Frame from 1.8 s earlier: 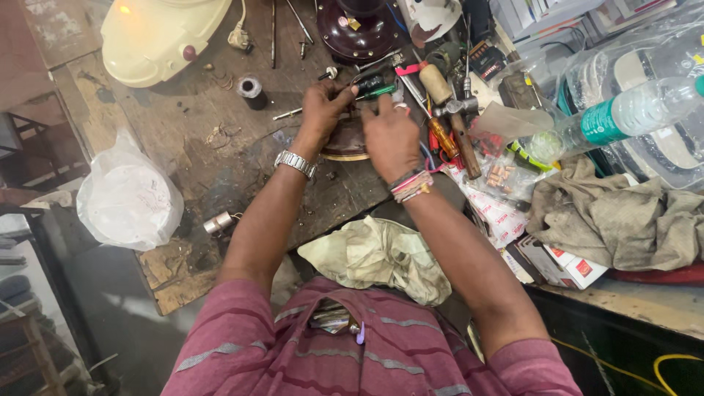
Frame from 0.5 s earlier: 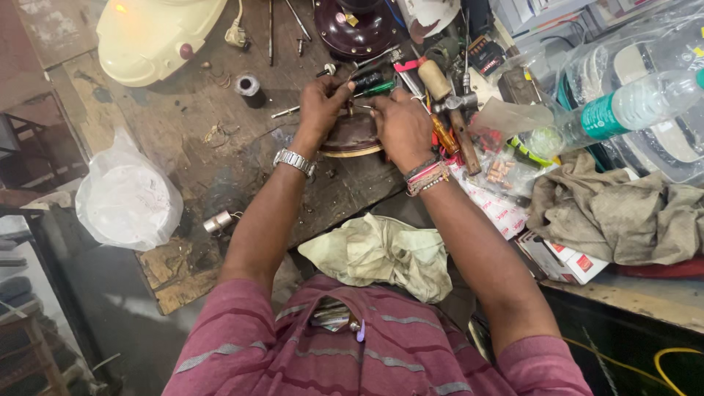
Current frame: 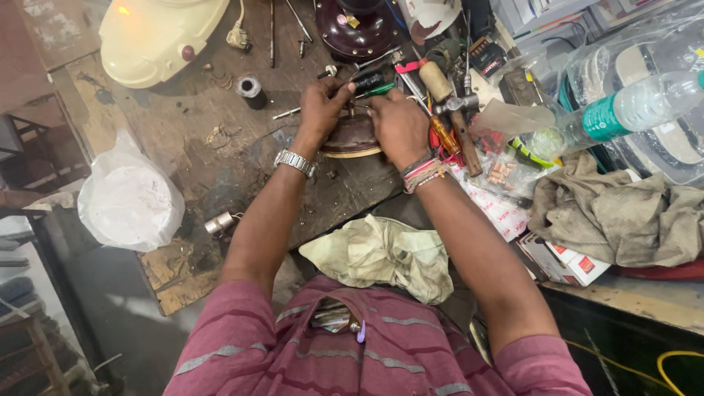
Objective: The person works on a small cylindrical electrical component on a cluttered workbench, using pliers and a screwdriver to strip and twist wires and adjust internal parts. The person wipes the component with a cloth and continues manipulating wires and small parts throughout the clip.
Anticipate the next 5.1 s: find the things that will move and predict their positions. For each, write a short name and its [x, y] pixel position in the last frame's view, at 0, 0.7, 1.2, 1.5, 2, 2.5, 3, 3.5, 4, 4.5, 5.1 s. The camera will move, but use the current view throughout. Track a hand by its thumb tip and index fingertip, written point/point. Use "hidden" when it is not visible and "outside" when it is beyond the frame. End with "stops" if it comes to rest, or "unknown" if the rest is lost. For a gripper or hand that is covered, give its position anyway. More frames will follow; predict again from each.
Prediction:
small green-handled screwdriver: [366, 108] [366, 108] [366, 108] [366, 109] [367, 109] [378, 109] [366, 113] [386, 93] hidden hidden hidden
right hand: [371, 112]/[370, 104] [373, 112]/[371, 106] [374, 114]/[368, 105] [377, 111]/[371, 103] [370, 111]/[371, 104] [376, 115]/[374, 104] [373, 117]/[366, 106] [383, 104]/[380, 96] [376, 109]/[371, 105] [372, 110]/[368, 107] [370, 111]/[363, 105]

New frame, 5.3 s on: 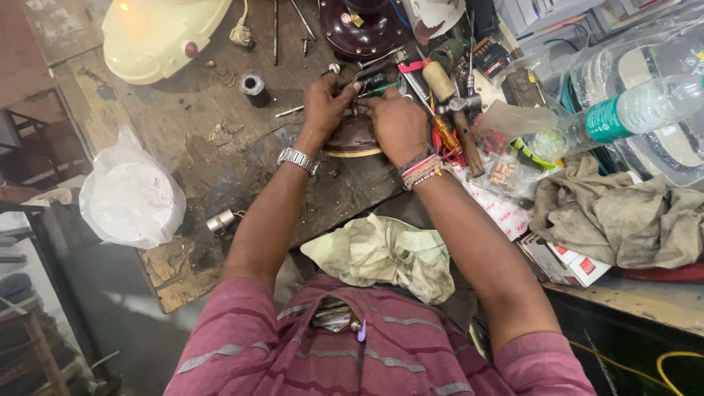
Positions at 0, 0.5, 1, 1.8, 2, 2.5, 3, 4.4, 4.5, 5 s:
small green-handled screwdriver: hidden hidden [367, 107] [386, 109] [379, 119] [380, 116] [385, 115] [393, 94] stops
left hand: [357, 85]/[349, 89] [358, 87]/[350, 88] [355, 86]/[354, 83] [356, 87]/[357, 90] [359, 86]/[359, 90] [363, 86]/[357, 90] [366, 90]/[358, 91] [358, 86]/[357, 88] [358, 88]/[358, 91] [361, 90]/[364, 90]
right hand: [373, 111]/[368, 106] [370, 110]/[366, 108] [371, 110]/[369, 100] [385, 115]/[387, 104] [377, 126]/[379, 116] [382, 124]/[385, 113] [381, 120]/[383, 111] [377, 103]/[391, 94] [369, 99]/[381, 93] [370, 103]/[372, 94]

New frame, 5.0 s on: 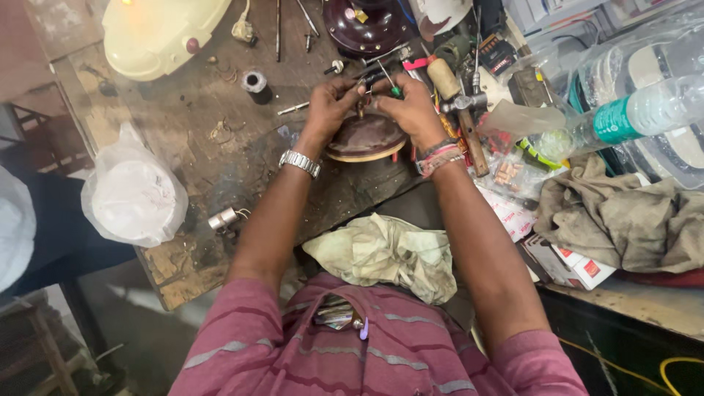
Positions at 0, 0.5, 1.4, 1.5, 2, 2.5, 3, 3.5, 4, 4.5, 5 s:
round brown fan motor housing: [364, 136] [362, 138] [360, 137] [360, 137] [357, 136] [361, 140] [370, 157] [370, 151] [366, 154] [361, 156] [355, 160]
small green-handled screwdriver: [394, 88] [378, 96] [374, 111] [374, 112] [378, 125] [382, 138] [386, 149] [380, 152] [375, 155] [370, 159] [359, 168]
left hand: [362, 88]/[365, 87] [361, 90]/[362, 87] [362, 89]/[360, 87] [363, 89]/[361, 88] [364, 87]/[363, 88] [361, 92]/[363, 92] [373, 129]/[379, 114] [363, 61]/[397, 79] [360, 69]/[395, 87] [346, 155]/[346, 147] [342, 177]/[339, 163]
right hand: [371, 101]/[373, 91] [366, 110]/[374, 101] [376, 115]/[376, 107] [377, 114]/[371, 103] [377, 116]/[377, 114] [373, 117]/[376, 108] [384, 152]/[387, 141] [392, 138]/[385, 131] [390, 142]/[380, 131] [372, 166]/[375, 159] [370, 176]/[368, 171]

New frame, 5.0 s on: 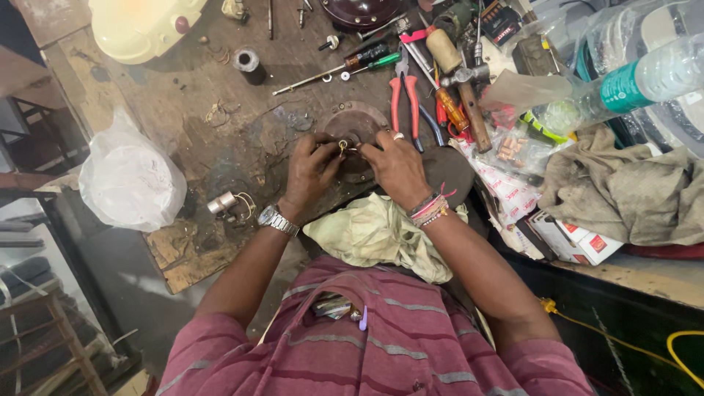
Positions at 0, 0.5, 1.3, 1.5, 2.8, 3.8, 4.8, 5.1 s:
round brown fan motor housing: [352, 141] [353, 139] [356, 133] [356, 132] [368, 130] [358, 137] [351, 142] [352, 121]
small green-handled screwdriver: [356, 150] [364, 143] [378, 132] [375, 127] [378, 123] hidden [411, 146] [410, 146]
left hand: [339, 159]/[336, 145] [352, 194]/[348, 174] [352, 101]/[351, 92] [355, 101]/[352, 92] [358, 111]/[359, 96] [353, 128]/[361, 111] [352, 130]/[350, 121] [358, 95]/[352, 92]
right hand: [367, 157]/[365, 152] [368, 191]/[362, 186] [374, 135]/[376, 124] [372, 132]/[375, 121] [377, 121]/[376, 107] [378, 152]/[359, 136] [405, 144]/[406, 132] [404, 147]/[406, 135]

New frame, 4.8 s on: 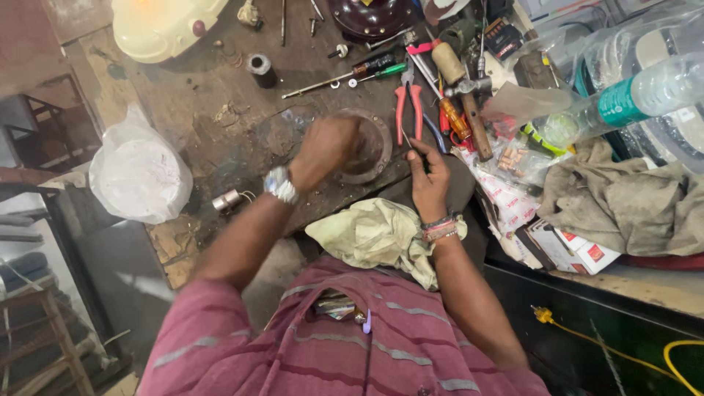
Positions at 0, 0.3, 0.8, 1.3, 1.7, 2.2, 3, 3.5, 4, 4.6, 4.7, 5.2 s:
round brown fan motor housing: [357, 146] [359, 126] [357, 112] stops
small green-handled screwdriver: [416, 153] [415, 152] [413, 157] [393, 167] [401, 165] [397, 161] [401, 155] [398, 144] [380, 151] [376, 151] [377, 151] [366, 149]
small silver cylindrical capacitor with wires: [227, 200] hidden hidden hidden [263, 168] [352, 143] [357, 153] [333, 151] [333, 150] [334, 150] [334, 150] [336, 144]
left hand: [359, 134]/[357, 126] [366, 101]/[361, 98] [298, 105]/[293, 82] [223, 193]/[217, 202] [275, 178]/[261, 166] [362, 145]/[348, 136] [354, 144]/[356, 150] [326, 142]/[333, 132] [330, 149]/[337, 137] [337, 152]/[344, 139] stops
right hand: [410, 151]/[411, 139] [409, 154]/[411, 142] [400, 161]/[408, 144] [384, 168]/[388, 154] [394, 166]/[398, 153] [374, 163]/[385, 141] [378, 153]/[385, 134] [389, 152]/[396, 131] [382, 160]/[387, 149] [379, 153]/[386, 147] [379, 153]/[385, 147] [370, 153]/[370, 144]

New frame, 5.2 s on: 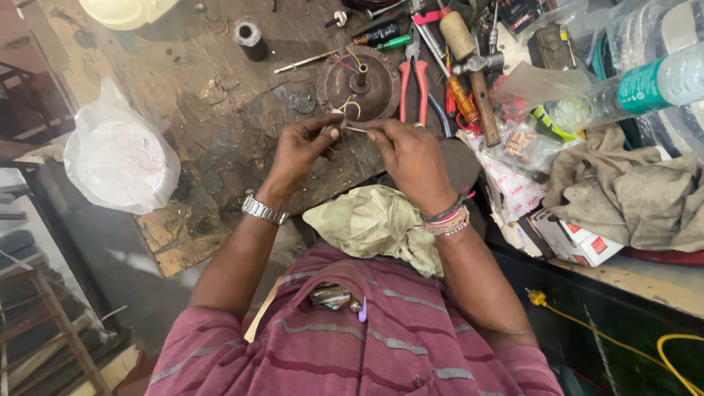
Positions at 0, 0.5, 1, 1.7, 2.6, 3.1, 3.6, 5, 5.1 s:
small green-handled screwdriver: [366, 131] [369, 131] [362, 122] [397, 131] [367, 129] [373, 139] [398, 136] [387, 122] [388, 122]
small silver cylindrical capacitor with wires: [333, 124] [333, 122] [325, 116] [303, 89] [303, 88] [304, 106] [306, 98] [348, 117] [348, 115]
left hand: [338, 133]/[342, 118] [335, 131]/[339, 116] [330, 125]/[333, 108] [322, 103]/[314, 86] [324, 97]/[316, 82] [297, 100]/[301, 88] [323, 106]/[317, 90] [338, 87]/[334, 87] [336, 83]/[331, 85]
right hand: [371, 136]/[371, 126] [372, 134]/[371, 95] [372, 125]/[378, 97] [368, 131]/[375, 117] [345, 126]/[340, 123] [354, 134]/[350, 131] [375, 125]/[379, 113] [367, 119]/[375, 105] [368, 118]/[376, 104]

